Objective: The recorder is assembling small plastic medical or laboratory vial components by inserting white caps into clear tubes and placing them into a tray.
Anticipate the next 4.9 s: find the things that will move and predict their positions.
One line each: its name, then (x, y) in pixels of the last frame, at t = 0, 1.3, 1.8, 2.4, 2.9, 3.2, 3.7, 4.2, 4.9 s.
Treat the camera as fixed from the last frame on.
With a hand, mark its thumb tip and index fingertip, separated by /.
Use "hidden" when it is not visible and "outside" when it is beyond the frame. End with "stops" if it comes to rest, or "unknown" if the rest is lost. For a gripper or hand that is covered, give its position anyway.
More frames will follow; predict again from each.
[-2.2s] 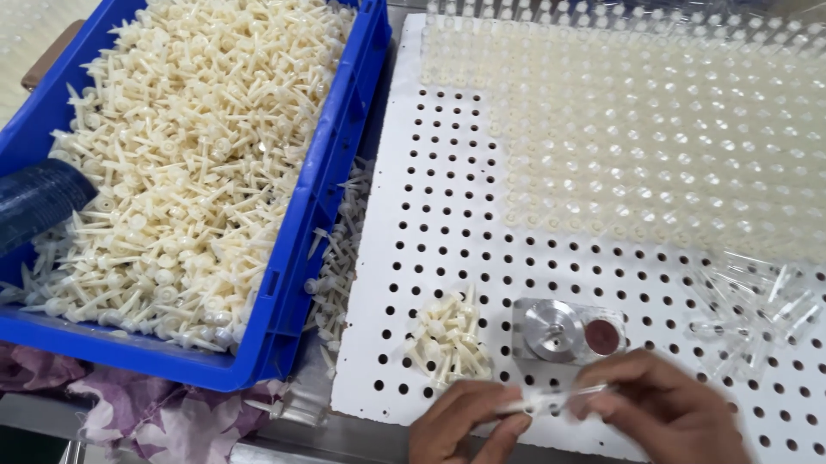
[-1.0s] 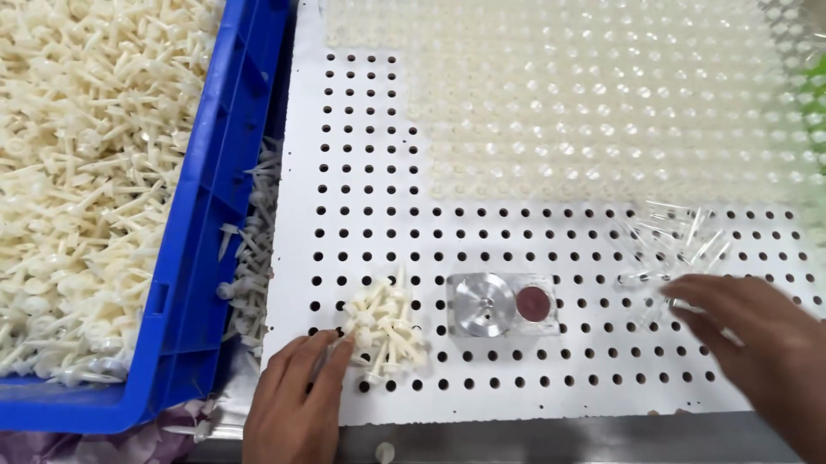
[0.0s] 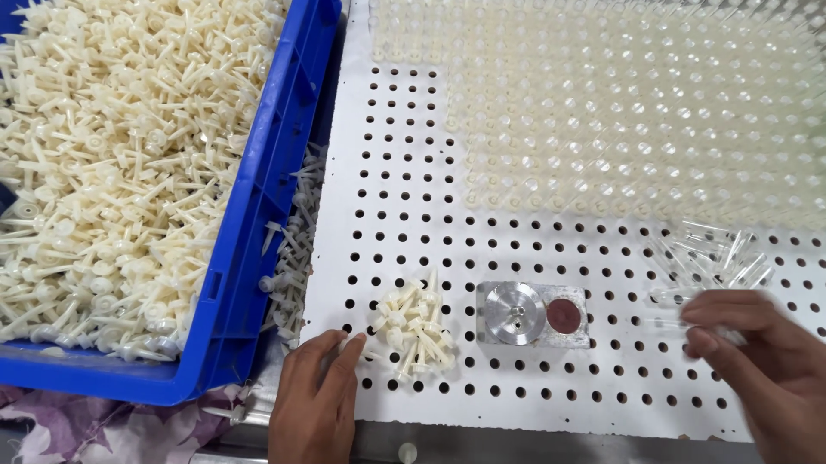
clear plastic tube: (707, 335) (582, 326) (501, 402) (532, 281) hidden hidden hidden hidden hidden
white stemmed cap: hidden (398, 379) (455, 417) hidden hidden hidden hidden hidden hidden
clear plastic tube: hidden hidden hidden hidden hidden hidden outside (635, 360) (592, 340)
left hand: (353, 373)/(360, 335) (396, 392)/(394, 373) (440, 415)/(445, 402) (447, 400)/(418, 357) (419, 387)/(408, 366) (409, 389)/(406, 362) (341, 370)/(347, 361) (400, 386)/(396, 369) (402, 404)/(397, 377)
right hand: (694, 338)/(691, 324) (593, 338)/(600, 313) (530, 407)/(526, 380) (550, 293)/(547, 264) (476, 131)/(469, 104) unknown

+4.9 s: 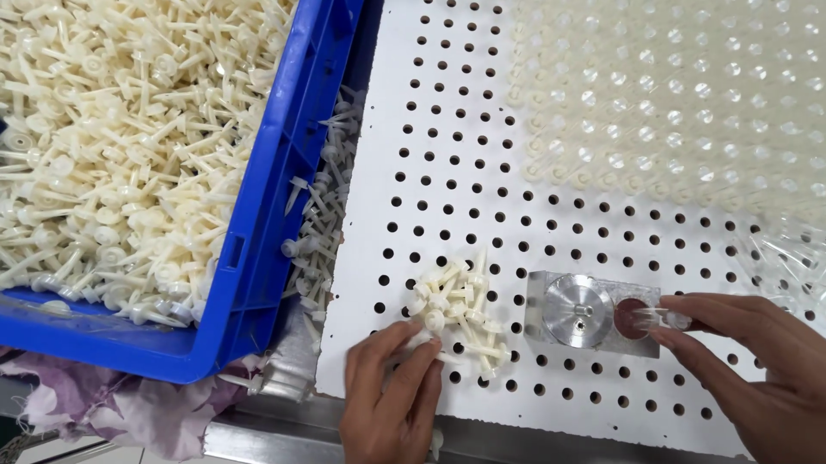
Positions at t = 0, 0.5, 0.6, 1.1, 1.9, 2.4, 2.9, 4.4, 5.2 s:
clear plastic tube: (658, 318) (653, 388) (604, 409) (584, 407) hidden hidden hidden hidden hidden
white stemmed cap: (423, 338) (483, 401) (516, 410) (562, 421) hidden hidden hidden hidden hidden
clear plastic tube: hidden (767, 297) (767, 297) (767, 297) (767, 297) (767, 297) (696, 320) (587, 386) (577, 379)
left hand: (439, 368)/(437, 340) (490, 410)/(489, 389) (508, 412)/(512, 399) (545, 434)/(545, 422) (450, 333)/(436, 313) (467, 334)/(450, 310) (447, 345)/(464, 306) (531, 402)/(537, 391) (531, 409)/(535, 396)
right hand: (665, 332)/(675, 305) (678, 390)/(691, 370) (643, 409)/(648, 385) (610, 399)/(617, 393) (558, 112)/(556, 91) outside (720, 339)/(721, 300) (624, 391)/(623, 374) (606, 380)/(600, 371)

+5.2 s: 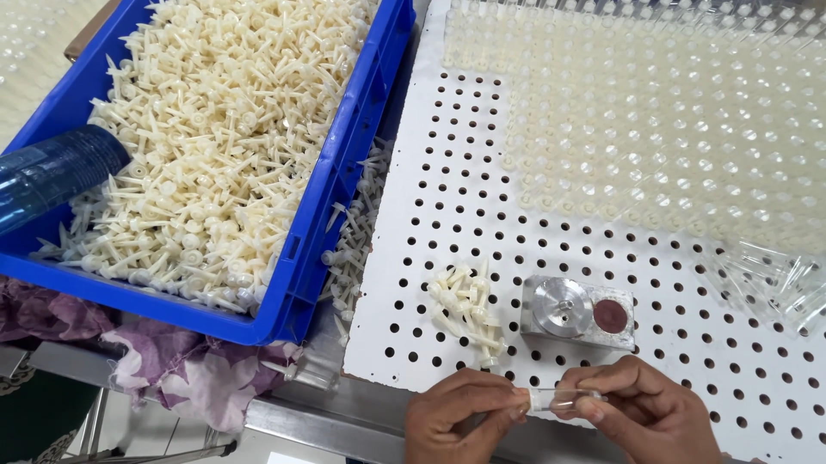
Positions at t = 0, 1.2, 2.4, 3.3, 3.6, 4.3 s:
clear plastic tube: hidden hidden (651, 329) (586, 380) (574, 389) hidden
white stemmed cap: hidden hidden (430, 316) (523, 387) (537, 391) hidden
left hand: (518, 412)/(520, 398) (450, 352)/(454, 322) (433, 349)/(434, 315) (508, 385)/(515, 374) (520, 393)/(520, 382) (444, 320)/(432, 291)

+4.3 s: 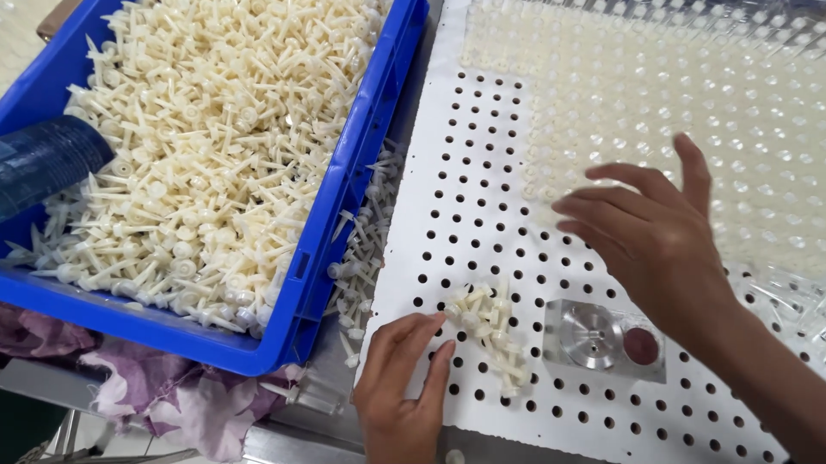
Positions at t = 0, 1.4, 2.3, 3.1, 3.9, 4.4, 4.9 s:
clear plastic tube: hidden (695, 352) (657, 357) (571, 397) hidden hidden hidden
white stemmed cap: hidden hidden (478, 372) (550, 405) hidden hidden hidden
left hand: (448, 347)/(436, 316) (481, 350)/(487, 314) (483, 378)/(478, 352) (540, 415)/(546, 404) (469, 342)/(459, 303) (469, 322)/(458, 280) (518, 266)/(514, 261)
right hand: (570, 228)/(568, 216) (704, 367)/(701, 330) (677, 374)/(681, 348) (600, 386)/(591, 383) (529, 60)/(532, 51) (767, 238)/(772, 220) (740, 316)/(754, 287)

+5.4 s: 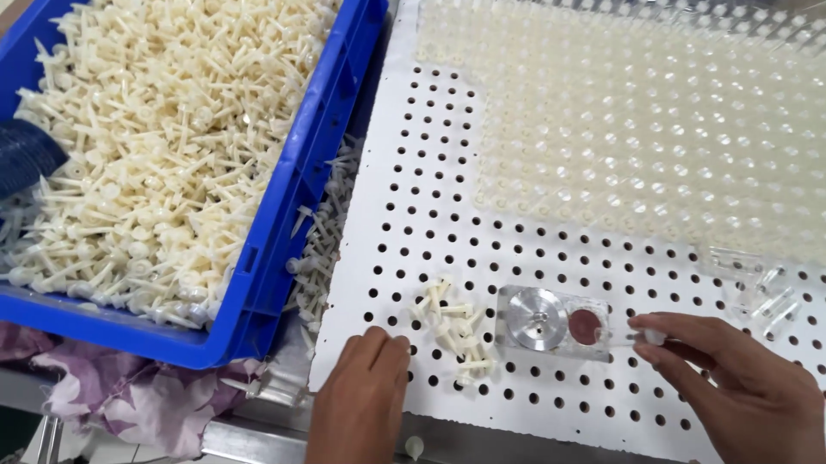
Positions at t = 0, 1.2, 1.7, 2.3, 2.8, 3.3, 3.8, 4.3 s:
clear plastic tube: (635, 336) (542, 393) (532, 376) hidden hidden hidden hidden hidden
white stemmed cap: hidden (494, 402) (500, 380) hidden hidden hidden hidden hidden
clear plastic tube: hidden hidden hidden hidden hidden hidden (650, 302) (629, 330)
left hand: (401, 370)/(404, 348) (477, 396)/(485, 386) (487, 393)/(483, 372) (419, 312)/(413, 291) (399, 327)/(403, 305) (396, 327)/(401, 306) (409, 331)/(403, 311) (405, 340)/(401, 323)
right hand: (653, 345)/(653, 317) (573, 398)/(572, 374) (565, 363)/(558, 363) (481, 68)/(475, 49) (726, 237)/(734, 218) (713, 276)/(729, 258) (656, 328)/(663, 295) (639, 343)/(643, 315)

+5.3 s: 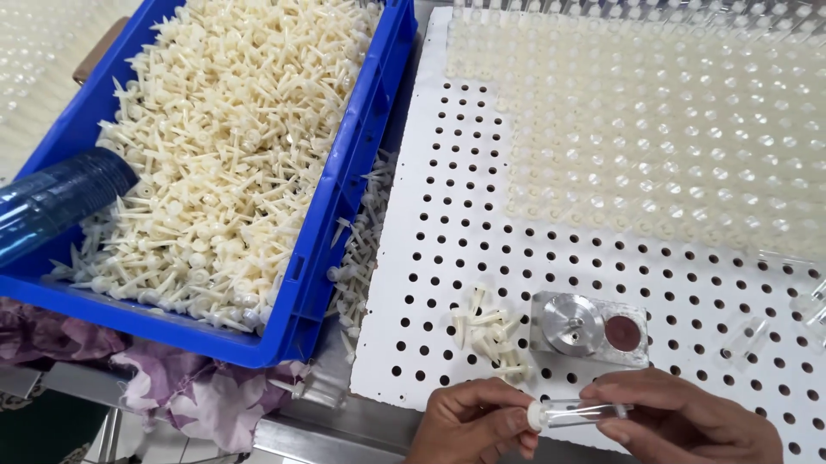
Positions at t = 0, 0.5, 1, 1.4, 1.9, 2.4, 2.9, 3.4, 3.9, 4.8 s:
white stemmed cap: (534, 415) (550, 408) hidden hidden hidden hidden hidden hidden hidden hidden
clear plastic tube: (746, 338) (746, 338) hidden hidden hidden (718, 342) (654, 339) (649, 388) (591, 412) hidden
white stemmed cap: hidden hidden hidden hidden hidden (481, 345) (475, 345) (515, 393) (549, 414) hidden
left hand: (517, 411)/(526, 400) (537, 415)/(539, 409) (495, 360)/(483, 328) (464, 346)/(483, 317) (463, 351)/(474, 328) (475, 345)/(470, 327) (473, 349)/(466, 331) (498, 393)/(501, 381) (536, 414)/(540, 405) (475, 343)/(508, 300)
right hand: (616, 420)/(610, 394) (610, 407)/(605, 397) (594, 233)/(592, 209) (523, 110)/(513, 97) (760, 351)/(749, 307) (724, 366)/(729, 332) (677, 359)/(667, 324) (668, 393)/(662, 360) (621, 417)/(613, 394) (552, 140)/(547, 124)

